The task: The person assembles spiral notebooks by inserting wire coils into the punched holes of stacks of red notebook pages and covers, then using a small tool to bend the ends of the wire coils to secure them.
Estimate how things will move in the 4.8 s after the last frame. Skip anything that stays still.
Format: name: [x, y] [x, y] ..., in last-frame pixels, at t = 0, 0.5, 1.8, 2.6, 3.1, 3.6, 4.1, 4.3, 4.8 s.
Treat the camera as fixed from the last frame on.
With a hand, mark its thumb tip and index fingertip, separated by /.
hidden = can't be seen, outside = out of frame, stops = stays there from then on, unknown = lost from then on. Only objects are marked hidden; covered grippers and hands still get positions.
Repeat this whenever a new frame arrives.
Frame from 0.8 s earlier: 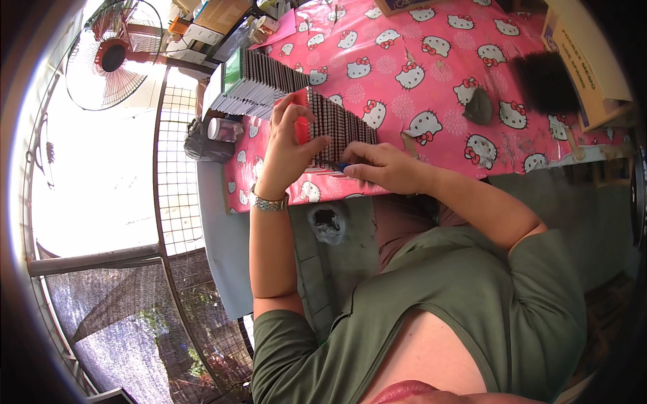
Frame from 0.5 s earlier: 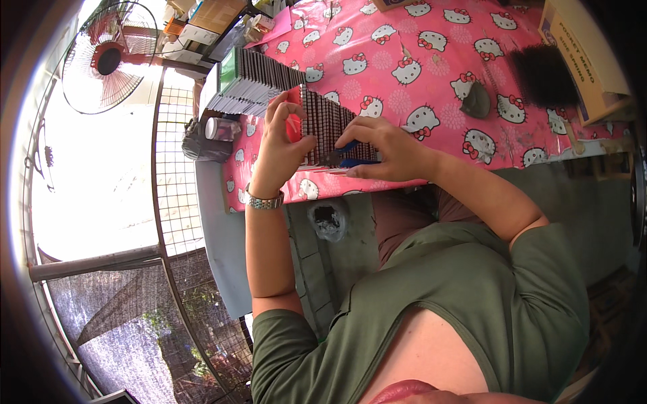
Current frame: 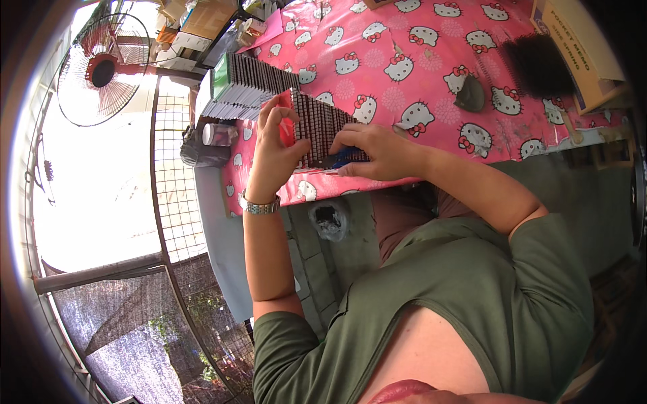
small blue-handled pliers: [341, 158] [339, 154] [351, 160] [353, 158] [352, 158] [358, 159] stops
left hand: [304, 144]/[294, 121] [309, 146]/[294, 117] [316, 153]/[296, 104] [319, 154]/[294, 91] [320, 136]/[325, 103] [326, 149]/[332, 104] [336, 140]/[331, 109] stops
right hand: [344, 173]/[338, 150] [346, 168]/[337, 145] [352, 177]/[343, 157] [356, 177]/[345, 156] [355, 171]/[343, 152] [359, 173]/[348, 153] stops

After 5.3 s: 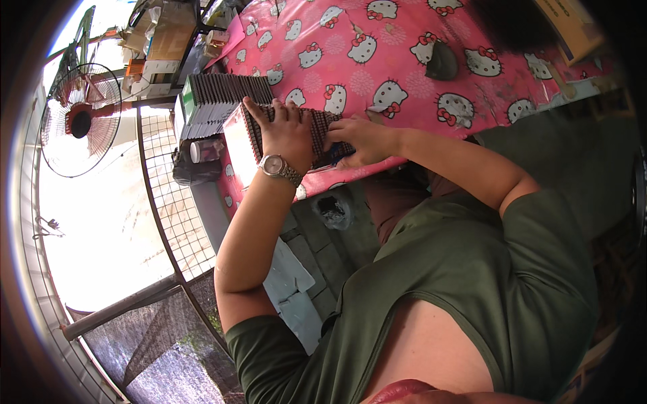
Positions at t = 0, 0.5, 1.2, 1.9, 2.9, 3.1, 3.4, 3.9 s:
small blue-handled pliers: [337, 153] [340, 153] [341, 153] [343, 154] [344, 151] [347, 151] [350, 145] [346, 153]
left hand: [308, 153]/[304, 111] [310, 142]/[303, 111] [310, 135]/[304, 114] [314, 137]/[305, 114] [315, 137]/[307, 116] [312, 143]/[308, 116] [315, 146]/[310, 115] [312, 139]/[308, 114]
right hand: [341, 167]/[328, 147] [343, 165]/[333, 149] [340, 171]/[334, 160] [350, 169]/[334, 150] [346, 164]/[336, 151] [345, 166]/[336, 154] [346, 163]/[341, 157] [348, 169]/[336, 153]

